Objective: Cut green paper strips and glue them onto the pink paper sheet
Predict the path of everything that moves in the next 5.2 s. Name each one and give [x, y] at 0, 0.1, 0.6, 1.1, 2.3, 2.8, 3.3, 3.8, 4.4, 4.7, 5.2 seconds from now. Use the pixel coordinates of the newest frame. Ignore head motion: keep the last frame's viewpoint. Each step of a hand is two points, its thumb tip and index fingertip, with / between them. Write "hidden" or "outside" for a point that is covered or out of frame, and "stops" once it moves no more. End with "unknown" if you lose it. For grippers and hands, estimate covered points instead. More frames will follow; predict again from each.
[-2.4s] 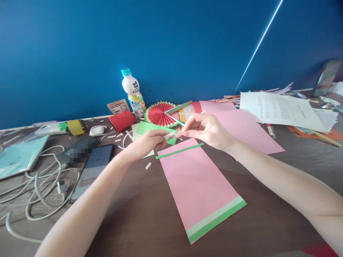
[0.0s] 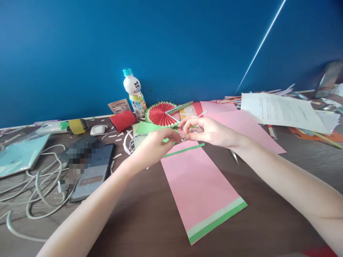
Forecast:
black-handled scissors: [234, 155] [234, 155] [234, 155] [234, 155] [203, 141] [194, 135] [178, 126] [180, 130] [178, 140] stops
white tape strip: [181, 136] [182, 138] [180, 143] [171, 132] [174, 116] [168, 111] [154, 112] [158, 118] [159, 121] stops
left hand: [174, 141]/[181, 142] [178, 143]/[181, 147] [180, 144]/[177, 145] [172, 138]/[170, 139] [182, 144]/[177, 122] [178, 142]/[170, 115] [171, 134]/[157, 116] [171, 135]/[161, 123] [163, 124]/[160, 125] [164, 125]/[160, 125] [167, 127]/[162, 127]
right hand: [184, 138]/[187, 139] [183, 138]/[186, 139] [183, 136]/[182, 136] [216, 140]/[219, 139] [198, 122]/[199, 121] [192, 117]/[189, 121] [189, 142]/[178, 131] [181, 143]/[174, 133] [175, 148]/[177, 145] stops

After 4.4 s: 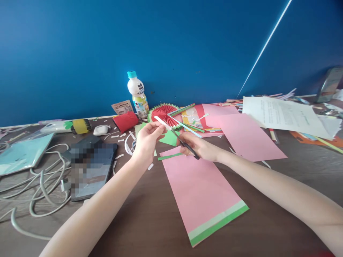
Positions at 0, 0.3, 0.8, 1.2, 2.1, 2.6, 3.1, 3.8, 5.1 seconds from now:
left hand: [166, 126]/[163, 126] [168, 127]/[163, 126] [170, 129]/[165, 129] [170, 128]/[165, 128] [162, 126]/[163, 130] [162, 127]/[162, 131] [163, 126]/[163, 130] [162, 127]/[162, 132] [162, 126]/[162, 133]

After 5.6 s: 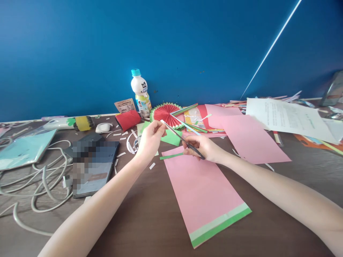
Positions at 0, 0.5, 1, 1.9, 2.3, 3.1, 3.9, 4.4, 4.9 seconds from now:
black-handled scissors: [183, 139] [183, 140] [184, 141] [185, 141] [185, 141] [185, 141] [189, 136] [188, 140] [191, 144]
white tape strip: [165, 124] [165, 124] [165, 125] [170, 129] [170, 129] [170, 129] [183, 130] hidden hidden
white tape strip: hidden hidden hidden hidden hidden hidden [157, 121] [161, 119] [174, 126]
left hand: [165, 126]/[165, 132] [165, 127]/[165, 133] [166, 127]/[165, 133] [170, 130]/[170, 136] [170, 129]/[169, 137] [170, 130]/[169, 137] [159, 122]/[159, 127] [168, 129]/[165, 123] [175, 144]/[175, 131]
right hand: [182, 154]/[186, 150] [182, 154]/[187, 151] [182, 154]/[186, 151] [182, 152]/[187, 151] [182, 153]/[187, 151] [181, 153]/[187, 151] [184, 143]/[187, 144] [194, 147]/[187, 140] [201, 147]/[188, 145]

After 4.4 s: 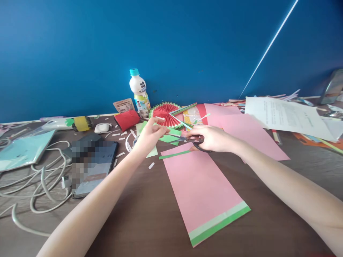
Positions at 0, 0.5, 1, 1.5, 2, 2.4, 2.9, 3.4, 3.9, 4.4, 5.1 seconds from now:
black-handled scissors: [186, 139] [189, 144] [198, 138] [217, 131] [217, 135] [216, 139] stops
white tape strip: hidden hidden hidden hidden hidden [180, 144] [182, 148] [182, 140] [181, 137] [184, 141] [178, 151]
white tape strip: [160, 119] [172, 125] [160, 113] [171, 126] [174, 126] [179, 127] [180, 125] [171, 126] [167, 129] [164, 132] [170, 132]
left hand: [167, 128]/[164, 123] [174, 143]/[174, 130] [171, 130]/[165, 119] [175, 142]/[173, 130] [174, 142]/[176, 129] [178, 145]/[182, 131] [184, 150]/[183, 132] [178, 146]/[173, 131] [166, 151]/[168, 135] [165, 153]/[165, 136] [171, 148]/[172, 137]
right hand: [193, 147]/[186, 140] [200, 146]/[187, 144] [200, 148]/[195, 141] [222, 140]/[216, 131] unknown

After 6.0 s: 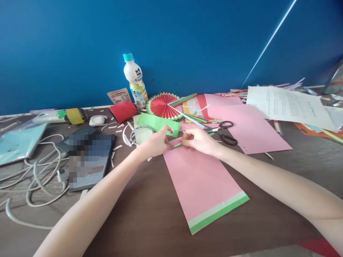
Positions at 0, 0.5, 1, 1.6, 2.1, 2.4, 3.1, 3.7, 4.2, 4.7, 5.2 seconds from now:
white tape strip: [177, 145] [178, 146] [178, 146] [178, 146] [178, 145] [178, 146] [171, 150] stops
white tape strip: hidden hidden hidden hidden hidden hidden hidden hidden [177, 122] [183, 124] [186, 135]
thin green paper strip: [178, 146] [178, 146] [178, 146] [179, 146] [180, 145] [180, 145] [180, 146] [182, 144] [184, 143] stops
left hand: [172, 147]/[173, 135] [173, 148]/[171, 130] [173, 149]/[171, 129] [173, 149]/[172, 130] [172, 148]/[171, 126] [171, 149]/[170, 126] [176, 144]/[174, 122] [177, 143]/[176, 125] [178, 136]/[181, 127] [171, 133]/[177, 128] [174, 138]/[177, 141]
right hand: [182, 142]/[186, 145] [185, 144]/[187, 146] [185, 144]/[186, 146] [185, 143]/[188, 144] [186, 144]/[195, 140] [189, 142]/[198, 139] [186, 143]/[189, 142] [186, 142]/[189, 141] [186, 128]/[178, 124] [188, 125]/[190, 127] [191, 136]/[195, 137]

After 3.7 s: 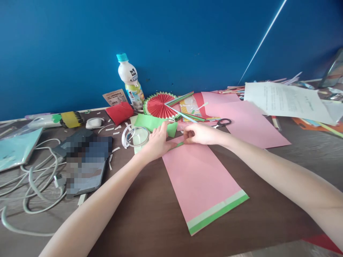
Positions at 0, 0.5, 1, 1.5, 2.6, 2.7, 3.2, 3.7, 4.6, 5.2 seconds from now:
white tape strip: hidden [174, 122] [180, 124] [184, 135] [184, 141] [184, 141] [185, 140] [186, 140] [187, 140] [189, 139]
left hand: [175, 143]/[173, 125] [175, 137]/[178, 127] [169, 133]/[174, 128] [172, 139]/[175, 141] [171, 148]/[177, 145] [171, 148]/[178, 143] [169, 145]/[184, 145] [172, 147]/[183, 149] [176, 147]/[184, 149] [173, 146]/[184, 147]
right hand: [184, 142]/[187, 141] [183, 127]/[175, 124] [185, 124]/[187, 126] [189, 135]/[193, 137] [187, 138]/[190, 139] [187, 137]/[191, 139] [187, 138]/[191, 139] [190, 138]/[194, 139] [191, 138]/[201, 135] [195, 135]/[204, 134]

